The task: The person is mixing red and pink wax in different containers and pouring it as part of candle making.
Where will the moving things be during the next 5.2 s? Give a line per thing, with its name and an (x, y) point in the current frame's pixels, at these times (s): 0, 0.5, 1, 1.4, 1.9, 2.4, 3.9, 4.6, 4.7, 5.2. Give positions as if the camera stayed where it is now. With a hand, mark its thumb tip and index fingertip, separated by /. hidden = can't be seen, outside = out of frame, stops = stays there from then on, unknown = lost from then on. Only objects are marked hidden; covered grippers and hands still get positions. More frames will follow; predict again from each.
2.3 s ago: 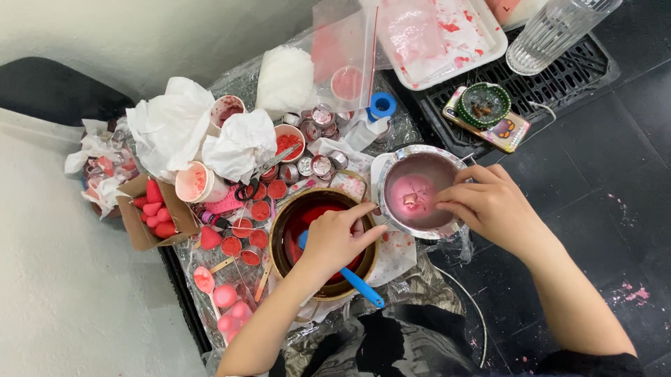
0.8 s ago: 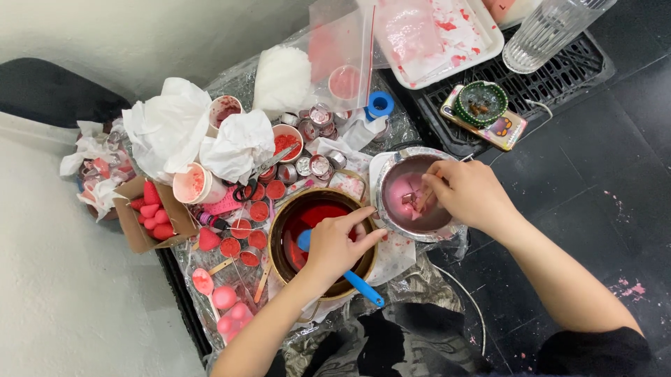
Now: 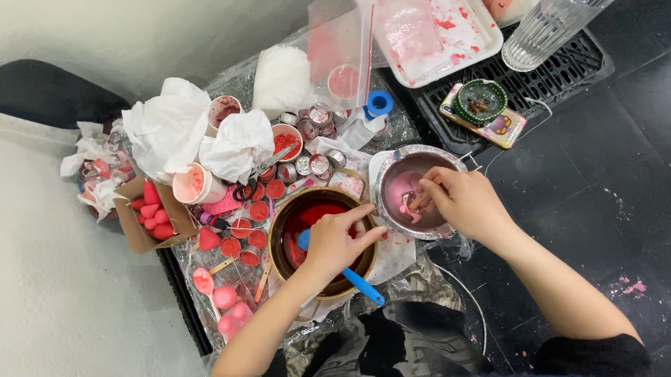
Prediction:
wooden stirring stick: (421, 196) (417, 195) (411, 195) (409, 195) (415, 211) (405, 203) (439, 163) (440, 187) (442, 191) (427, 173)
right hand: (424, 184)/(424, 191) (420, 181)/(419, 185) (416, 184)/(414, 182) (416, 185)/(413, 182) (424, 215)/(423, 208) (419, 217)/(414, 209) (454, 170)/(453, 166) (448, 190)/(450, 187) (451, 193)/(451, 189) (436, 170)/(437, 163)

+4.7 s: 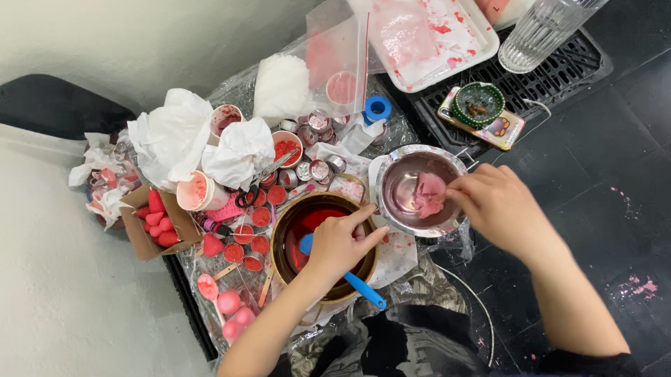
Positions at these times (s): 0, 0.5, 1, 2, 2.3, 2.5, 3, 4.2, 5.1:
wooden stirring stick: (440, 194) (426, 177) (426, 189) (424, 178) (417, 181) (414, 195) (427, 175) (418, 180) (416, 204)
right hand: (450, 196)/(450, 192) (434, 173)/(436, 166) (434, 191)/(436, 193) (431, 181)/(435, 175) (427, 180)/(426, 174) (424, 197)/(423, 190) (435, 174)/(437, 169) (427, 180)/(429, 177) (429, 211)/(421, 204)

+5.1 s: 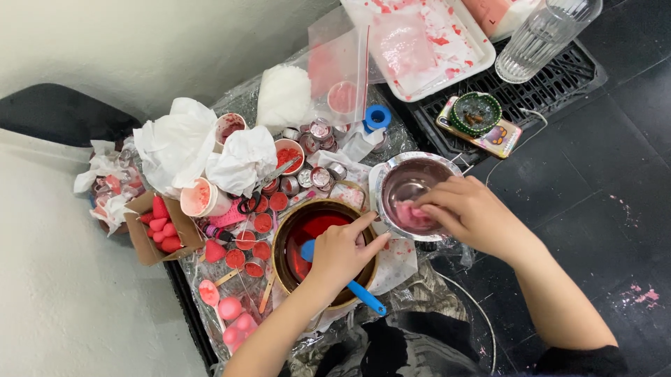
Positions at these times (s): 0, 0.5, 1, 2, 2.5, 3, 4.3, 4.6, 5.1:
wooden stirring stick: (415, 206) (433, 203) (437, 191) (302, 262) (249, 289) stops
blue silicone spatula: (350, 284) (350, 284) (350, 284) (350, 284) (350, 284) (314, 268) (336, 270) (343, 260) (338, 266)
left hand: (387, 240)/(374, 217) (384, 238)/(371, 214) (380, 247)/(356, 201) (243, 337)/(225, 327) (255, 337)/(244, 327) (291, 322)/(273, 309) (333, 191)/(329, 169) (323, 191)/(332, 169) (319, 186)/(334, 163)
right hand: (428, 213)/(420, 207) (446, 204)/(439, 204) (466, 199)/(458, 192) (379, 284)/(357, 269) (273, 318)/(253, 295) (310, 309)/(291, 284) (342, 288)/(341, 280) (351, 278)/(352, 270) (342, 280)/(345, 275)

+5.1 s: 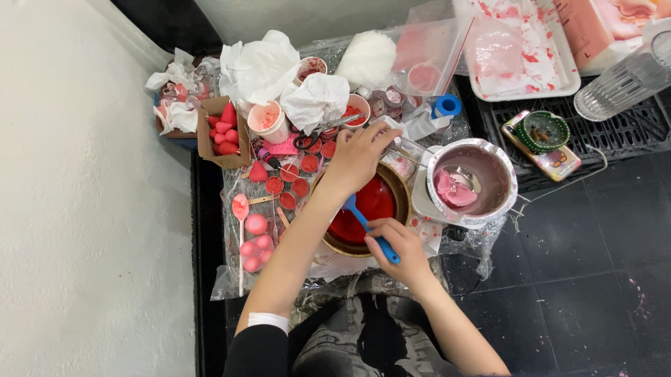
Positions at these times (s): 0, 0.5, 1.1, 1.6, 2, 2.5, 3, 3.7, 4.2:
blue silicone spatula: (368, 226) (375, 229) (383, 234) (367, 225) stops
left hand: (375, 150)/(397, 132) (384, 149)/(399, 121) (320, 243)/(309, 211) (328, 244)/(306, 211) stops
right hand: (367, 239)/(373, 235) (382, 239)/(381, 239) (403, 235)/(394, 242) (374, 234)/(373, 237) (368, 252)/(373, 240) (399, 276)/(409, 251) (454, 236)/(473, 240) (447, 235)/(474, 242) (446, 235)/(482, 237)

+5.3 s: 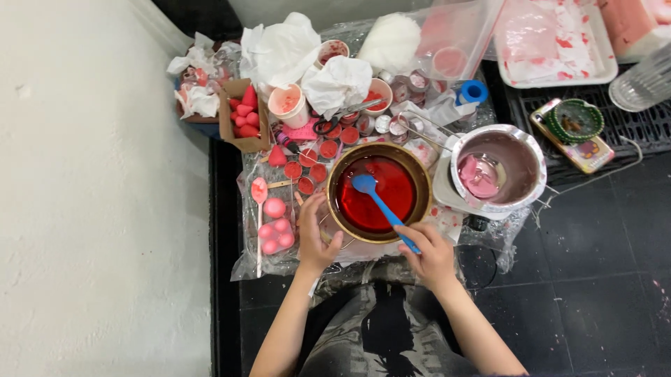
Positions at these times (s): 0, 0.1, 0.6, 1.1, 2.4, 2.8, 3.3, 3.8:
blue silicone spatula: (387, 213) (384, 209) (404, 222) (408, 216) (416, 217) (413, 213) (390, 219) (385, 219)
left hand: (342, 230)/(323, 197) (340, 231)/(319, 197) (343, 230)/(318, 196) (341, 231)/(320, 197) (349, 238)/(338, 241) (347, 240)/(338, 241) (312, 225)/(316, 222) (312, 235)/(315, 234)
right hand: (393, 249)/(397, 227) (390, 238)/(393, 222) (423, 236)/(414, 239) (430, 224)/(417, 230) (435, 223)/(423, 231) (434, 220)/(422, 229) (398, 266)/(398, 237) (392, 240)/(392, 232)

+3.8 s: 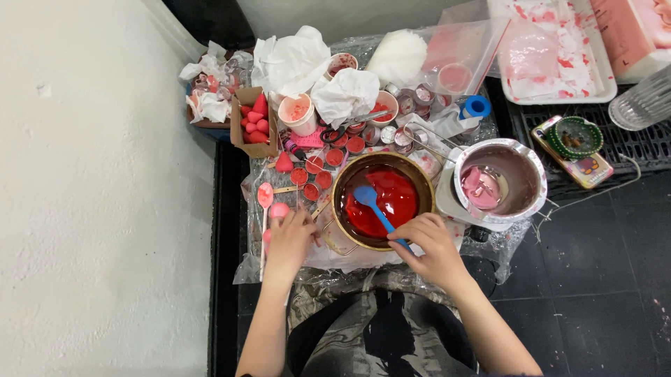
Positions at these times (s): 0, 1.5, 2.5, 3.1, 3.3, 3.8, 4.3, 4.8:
steel melting pot with wire handle: (500, 181) (492, 184) (491, 185) (489, 187) (488, 187) (486, 190) (486, 189) (474, 182)
wooden stirring stick: (304, 207) (530, 185) (494, 183) (511, 176) (501, 171) (498, 176) (497, 177) (521, 163)
left hand: (314, 238)/(317, 237) (429, 163)/(429, 135) (417, 187)/(427, 159) (423, 205)/(430, 178) (425, 209)/(433, 185) (430, 210)/(435, 188) (440, 217)/(431, 200) (427, 215)/(411, 212)
right hand: (393, 245)/(393, 236) (541, 185)/(529, 181) (484, 200)/(486, 190) (512, 183)/(526, 181) (493, 192)/(502, 186) (494, 194)/(500, 187) (493, 192)/(498, 185) (518, 172)/(529, 167)

